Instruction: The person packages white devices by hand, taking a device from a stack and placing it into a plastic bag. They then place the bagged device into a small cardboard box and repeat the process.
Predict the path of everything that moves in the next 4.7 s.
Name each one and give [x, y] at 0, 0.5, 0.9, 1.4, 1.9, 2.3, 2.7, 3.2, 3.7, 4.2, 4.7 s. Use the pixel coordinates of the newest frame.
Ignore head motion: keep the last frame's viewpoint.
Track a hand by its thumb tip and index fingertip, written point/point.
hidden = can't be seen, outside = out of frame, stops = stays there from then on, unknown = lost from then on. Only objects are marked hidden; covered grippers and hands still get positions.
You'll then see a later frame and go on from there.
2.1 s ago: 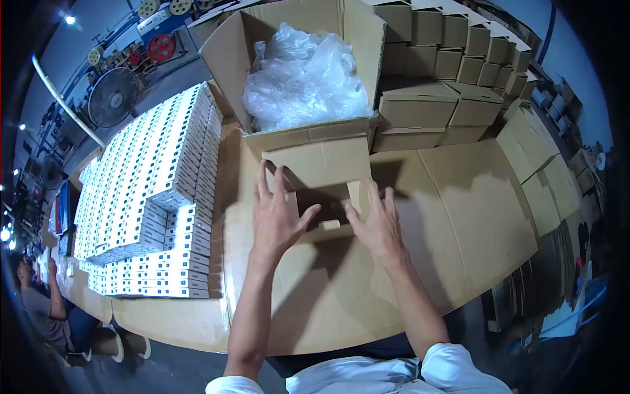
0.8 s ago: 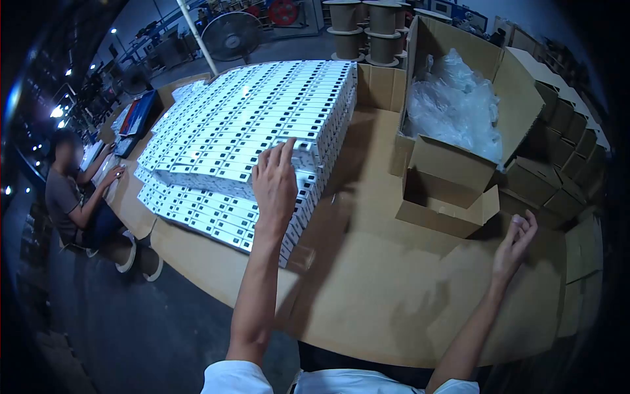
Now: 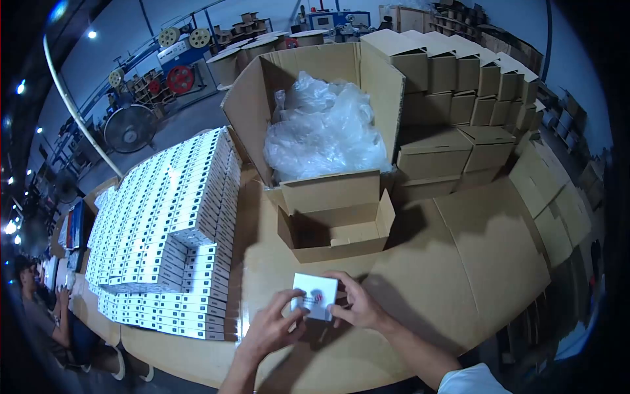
white square device with logo: [314, 295] [328, 292] [350, 275] [351, 268] [347, 272] [347, 278] [346, 275] [347, 277] [345, 274] [377, 257] [356, 275]
clear plastic bag: hidden [296, 128] [293, 200] [332, 302] [334, 311] [338, 308] [328, 303] [332, 310] [329, 307] [331, 304] [336, 310]
left hand: [297, 317]/[307, 306] [309, 122]/[306, 113] [272, 167]/[263, 162] [309, 286]/[311, 278] [314, 285]/[311, 287] [312, 301]/[323, 288] [317, 299]/[318, 305] [311, 303]/[310, 316] [312, 295]/[314, 299] [334, 311]/[325, 294] [340, 315]/[331, 298]
right hand: [329, 305]/[325, 275] [342, 305]/[331, 302] [349, 308]/[347, 287] [349, 287]/[353, 287] [351, 286]/[349, 289] [364, 277]/[357, 286] [344, 303]/[347, 284] [350, 293]/[349, 295] [344, 300]/[346, 291] [382, 276]/[403, 248] [362, 295]/[386, 268]

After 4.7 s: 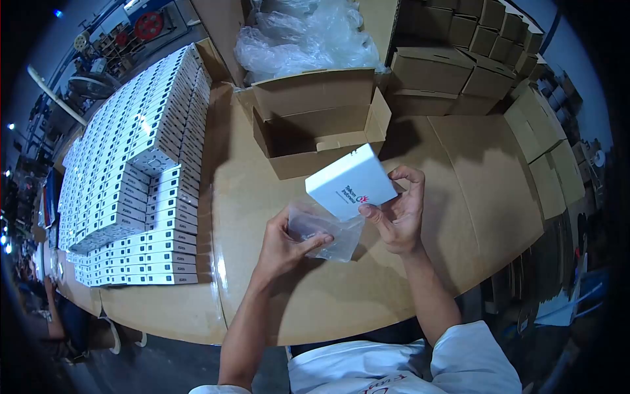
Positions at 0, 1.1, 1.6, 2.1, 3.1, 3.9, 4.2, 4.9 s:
white square device with logo: [350, 183] [323, 194] [320, 209] [320, 210] [323, 214] [323, 222] [320, 220] [367, 114]
clear plastic bag: [326, 232] [318, 233] [321, 228] [322, 211] [321, 215] [322, 223] [319, 221] [367, 114]
left hand: [331, 239]/[319, 217] [301, 205]/[309, 203] [293, 204]/[308, 198] [285, 206]/[300, 183] [311, 207]/[303, 215] [322, 232]/[310, 213] [316, 229]/[301, 196] [158, 165]/[139, 143]
right hand: [360, 209]/[389, 173] [335, 217]/[345, 169] [336, 214]/[336, 188] [344, 212]/[344, 194] [343, 235]/[332, 223] [337, 229]/[324, 208] [348, 227]/[335, 211] [377, 126]/[380, 111]

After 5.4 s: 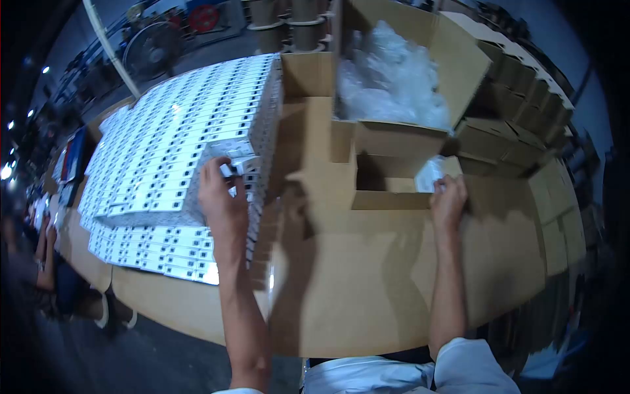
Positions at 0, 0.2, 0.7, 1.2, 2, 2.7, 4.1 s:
white square device with logo: [239, 166] [260, 186] [363, 238] [375, 243] [390, 233] [392, 222] [415, 216]
clear plastic bag: hidden hidden hidden hidden [394, 30] [391, 258] [403, 233]
left hand: [235, 180]/[228, 161] [265, 218]/[258, 195] [368, 268]/[355, 250] [410, 80]/[402, 69] [392, 40]/[394, 28] [398, 235]/[391, 237] [389, 250]/[382, 229]
right hand: [439, 185]/[441, 179] [434, 185]/[437, 183] [381, 246]/[387, 219] [395, 249]/[391, 237] [410, 246]/[404, 240] [399, 258]/[397, 241] [419, 239]/[419, 231]

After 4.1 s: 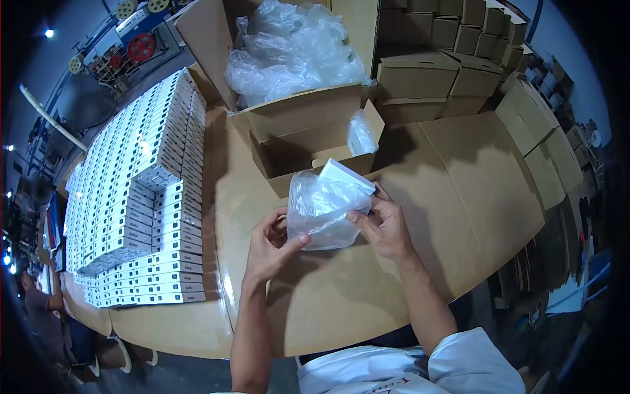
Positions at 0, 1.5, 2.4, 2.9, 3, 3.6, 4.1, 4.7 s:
white square device with logo: [345, 187] [353, 188] [336, 206] [326, 206] [327, 210] [323, 224] [323, 224] [326, 229]
clear plastic bag: [325, 212] [322, 228] [332, 241] [325, 238] [328, 236] [325, 228] [323, 219] [326, 228]
left hand: [310, 236]/[301, 213] [318, 236]/[317, 227] [323, 235]/[322, 220] [301, 216]/[311, 213] [303, 217]/[312, 213] [292, 212]/[302, 201] [288, 214]/[303, 202] [310, 226]/[305, 231]
right hand: [346, 215]/[346, 205] [367, 206]/[382, 181] [351, 209]/[356, 184] [341, 223]/[348, 185] [344, 217]/[350, 186] [337, 226]/[335, 206] [342, 212]/[341, 194] [341, 229]/[332, 220]

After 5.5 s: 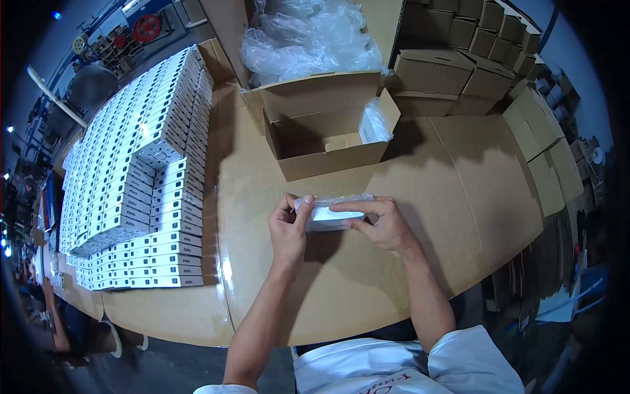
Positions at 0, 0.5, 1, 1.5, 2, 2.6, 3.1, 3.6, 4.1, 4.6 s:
white square device with logo: [333, 216] [335, 217] [348, 150] [357, 116] [362, 120] [368, 124] stops
clear plastic bag: [333, 213] [335, 217] [346, 147] [356, 117] [361, 119] [368, 122] stops
white square device with logo: hidden hidden [143, 176] [140, 155] [140, 175] [284, 236] [333, 218] [336, 216] [353, 204] [346, 206]
clear plastic bag: hidden hidden hidden hidden hidden hidden hidden [275, 13] outside [323, 191]
left hand: [310, 199]/[304, 214] [330, 228]/[321, 200] [187, 165]/[173, 148] [156, 166]/[143, 147] [150, 190]/[143, 195] [281, 255]/[253, 242] [287, 70]/[278, 68] [277, 11]/[268, 10] outside [280, 168]/[280, 158]
right hand: [344, 225]/[334, 206] [352, 221]/[342, 200] [382, 167]/[383, 149] [376, 131]/[378, 113] [377, 128]/[380, 113] [366, 140]/[375, 117] [346, 225]/[348, 196] [349, 226]/[341, 222] [367, 219]/[358, 216] [341, 206]/[338, 207]

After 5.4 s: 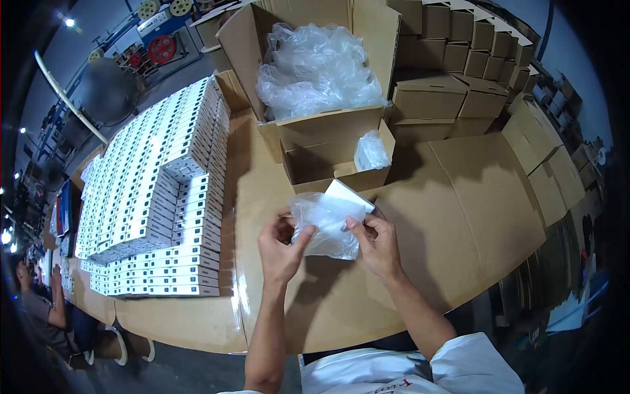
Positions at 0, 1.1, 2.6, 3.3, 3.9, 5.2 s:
white square device with logo: [346, 204] [372, 171] [349, 201] [359, 211] [343, 221] [336, 235]
clear plastic bag: [326, 226] [336, 242] [339, 250] [341, 250] [339, 249] [336, 234]
left hand: [308, 222]/[299, 212] [336, 243]/[331, 240] [339, 247]/[334, 237] [341, 249]/[331, 230] [328, 232]/[330, 231] [327, 232]/[325, 227]
right hand: [347, 223]/[345, 224] [385, 195]/[401, 161] [358, 221]/[381, 194] [374, 221]/[385, 192] [354, 223]/[359, 195] [349, 233]/[346, 228]

